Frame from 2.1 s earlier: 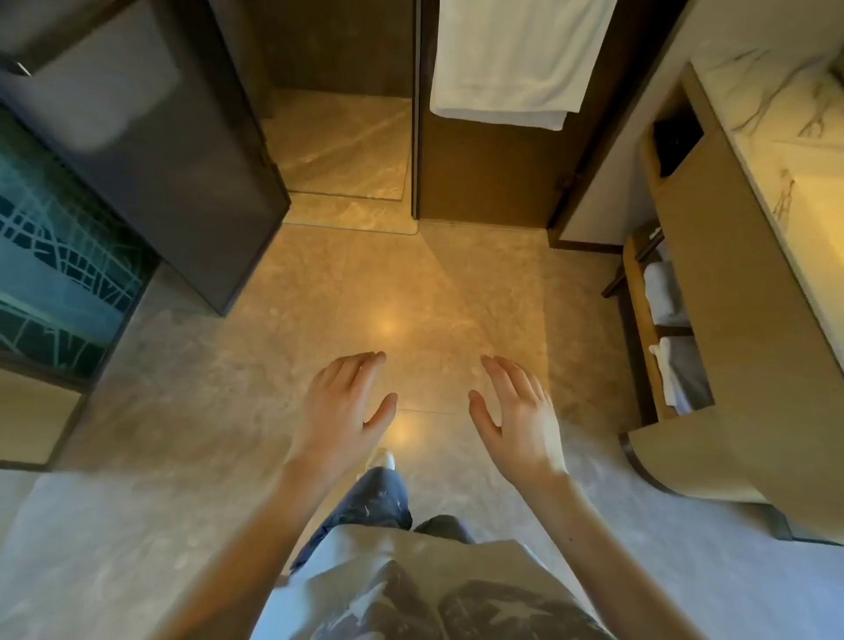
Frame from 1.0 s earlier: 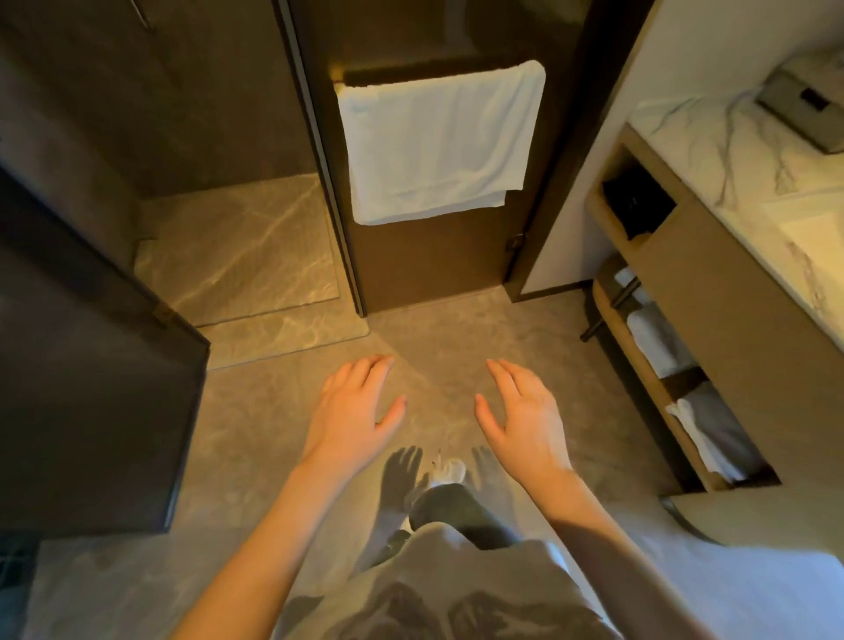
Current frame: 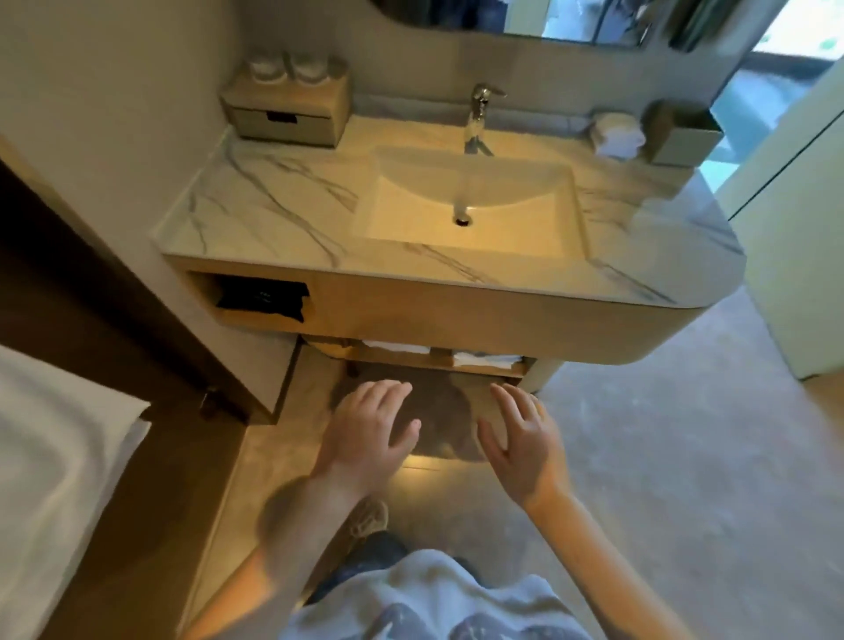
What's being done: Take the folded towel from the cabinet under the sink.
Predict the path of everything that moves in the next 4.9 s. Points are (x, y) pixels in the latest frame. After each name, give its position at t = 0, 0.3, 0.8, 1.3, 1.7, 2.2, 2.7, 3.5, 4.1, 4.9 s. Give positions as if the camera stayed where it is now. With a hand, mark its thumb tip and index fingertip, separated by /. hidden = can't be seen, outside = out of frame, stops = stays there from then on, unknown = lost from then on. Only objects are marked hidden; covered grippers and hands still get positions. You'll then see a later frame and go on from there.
left hand: (416, 417)/(407, 388) (415, 350)/(416, 329) (487, 343)/(483, 324) (556, 368)/(540, 347) (511, 376)/(500, 362) (470, 392)/(464, 380) (464, 400)/(459, 390) (467, 372)/(464, 357) (467, 347)/(463, 337) (456, 375)/(454, 363)
right hand: (482, 421)/(493, 392) (476, 367)/(493, 346) (540, 353)/(554, 334) (610, 360)/(610, 342) (546, 373)/(549, 362) (492, 394)/(499, 386) (485, 399)/(491, 389) (491, 371)/(495, 358) (501, 353)/(505, 343) (495, 379)/(499, 369)

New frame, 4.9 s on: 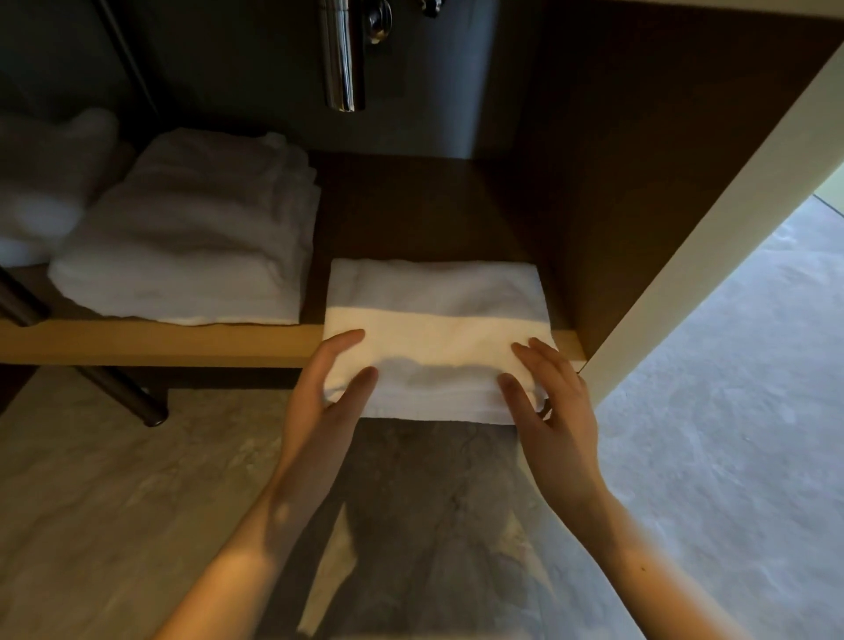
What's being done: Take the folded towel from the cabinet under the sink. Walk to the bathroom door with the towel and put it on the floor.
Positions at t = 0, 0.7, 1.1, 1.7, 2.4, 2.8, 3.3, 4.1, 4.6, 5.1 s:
white towel: (438, 338) (442, 340) (451, 369) (462, 398) hidden hidden hidden hidden hidden hidden
left hand: (374, 371)/(363, 331) (362, 363)/(362, 328) (376, 408)/(365, 331) (376, 435)/(361, 371) unknown
right hand: (509, 375)/(516, 343) (514, 368)/(533, 338) (525, 401)/(534, 354) (531, 441)/(551, 374) unknown

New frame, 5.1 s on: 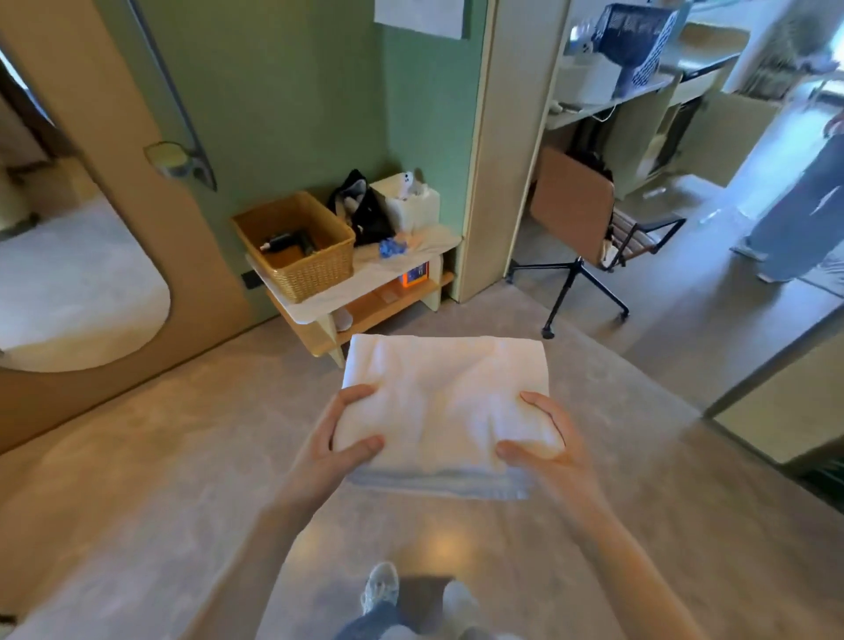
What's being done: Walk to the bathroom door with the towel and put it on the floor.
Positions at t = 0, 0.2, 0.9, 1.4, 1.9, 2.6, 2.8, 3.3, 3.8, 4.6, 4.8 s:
white towel: (446, 412) (468, 340) (728, 405) (839, 428) outside outside outside outside outside outside outside
left hand: (382, 438)/(375, 388) (407, 342)/(408, 301) (650, 371)/(675, 340) (765, 373)/(811, 355) (819, 382)/outside outside outside outside outside outside outside
right hand: (497, 449)/(520, 402) (506, 387)/(542, 349) (748, 477)/(828, 470) (841, 492)/outside (829, 485)/outside outside outside outside outside outside outside

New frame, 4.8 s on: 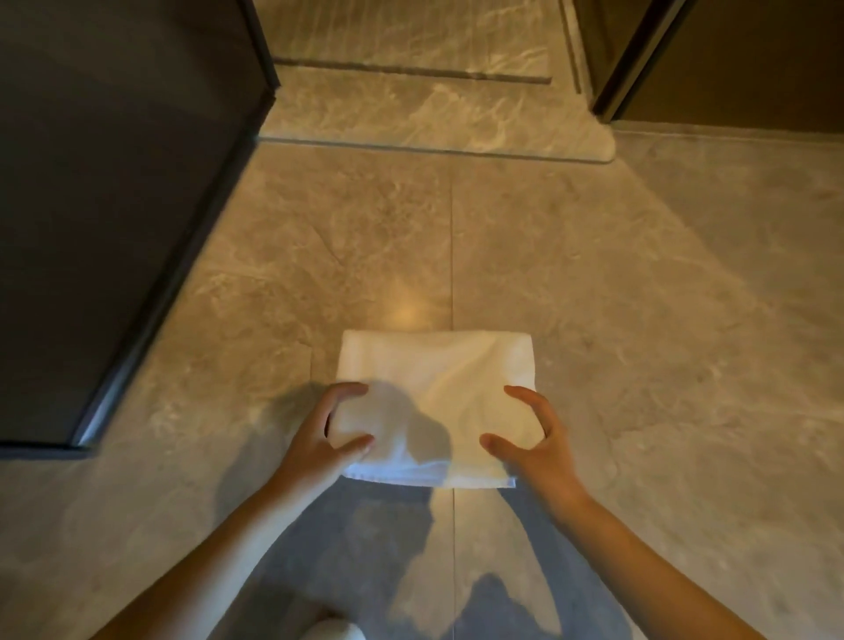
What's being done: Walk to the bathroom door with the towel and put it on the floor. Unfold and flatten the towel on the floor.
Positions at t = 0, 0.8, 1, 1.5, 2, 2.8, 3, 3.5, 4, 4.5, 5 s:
white towel: (437, 406) (432, 409) (432, 409) (429, 413) (426, 417) (427, 417) (426, 417) (430, 415) (442, 424) (455, 418) (444, 389)
left hand: (371, 443)/(368, 395) (400, 421)/(396, 372) (400, 421)/(396, 372) (357, 489)/(373, 430) (362, 436)/(365, 428) (365, 440)/(371, 415) (370, 431)/(375, 406) (397, 397)/(404, 380) (401, 389)/(408, 372) (406, 380)/(415, 367) (394, 317)/(390, 290)
right hand: (482, 440)/(503, 397) (435, 415)/(439, 368) (434, 415)/(438, 367) (431, 477)/(429, 405) (456, 437)/(452, 417) (463, 450)/(455, 415) (468, 428)/(457, 405) (443, 461)/(433, 437) (436, 479)/(415, 443) (414, 467)/(468, 404) (415, 472)/(471, 403)

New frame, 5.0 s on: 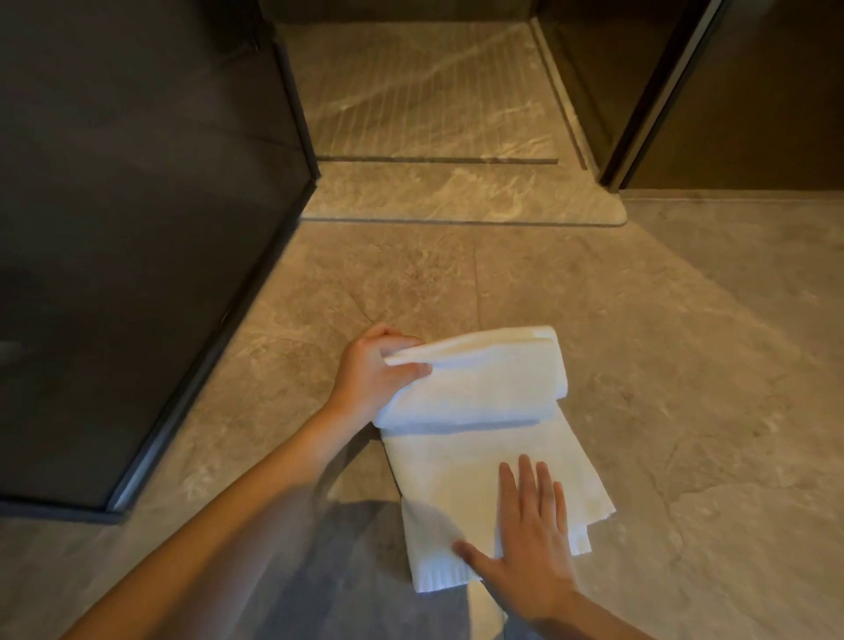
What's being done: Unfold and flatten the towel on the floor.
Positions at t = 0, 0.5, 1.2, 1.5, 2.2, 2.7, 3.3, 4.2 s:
white towel: (483, 442) (474, 430) (467, 429) (468, 429) (482, 461) (475, 418) (472, 383) (474, 380)
left hand: (429, 367)/(425, 341) (365, 359)/(355, 350) (430, 419)/(437, 380) (444, 443)/(433, 395) (414, 443)/(405, 400) (392, 395)/(376, 356) (399, 350)/(385, 314) (392, 332)/(388, 328)
right hand: (455, 538)/(510, 460) (509, 543)/(523, 443) (512, 542)/(519, 440) (542, 464)/(532, 414) (522, 434)/(525, 394) (538, 398)/(555, 362) (529, 361)/(549, 328) (494, 322)/(495, 314)

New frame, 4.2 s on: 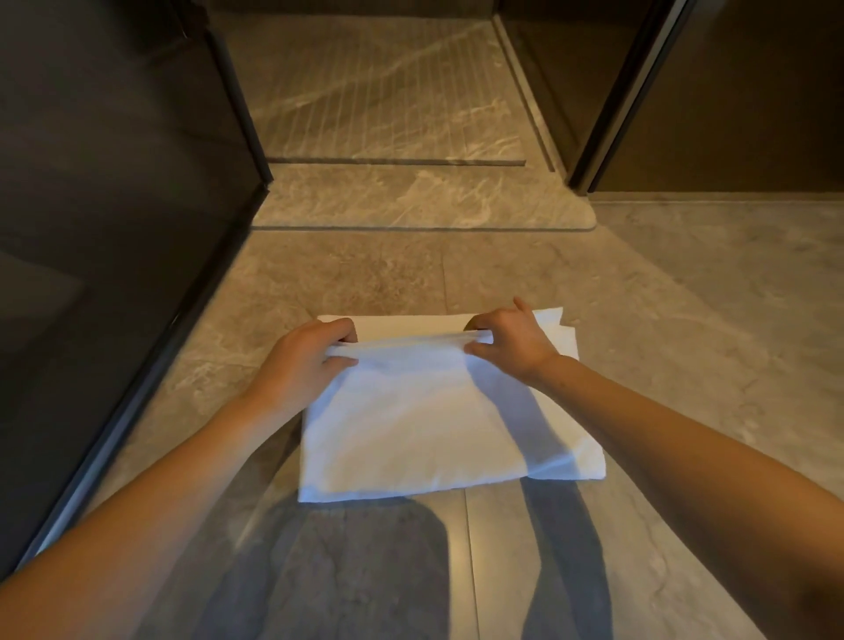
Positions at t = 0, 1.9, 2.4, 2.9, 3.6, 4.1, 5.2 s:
white towel: (446, 402) (451, 505) (444, 503) stops
left hand: (353, 358)/(348, 355) outside outside/(402, 590) outside/(404, 588) (438, 638)/(445, 570) outside/(445, 574) (562, 536)/(547, 484)
right hand: (465, 341)/(466, 331) outside/(519, 614) outside/(524, 591) outside/(636, 573) outside/(622, 588) outside/(628, 575) (669, 532)/(654, 481)

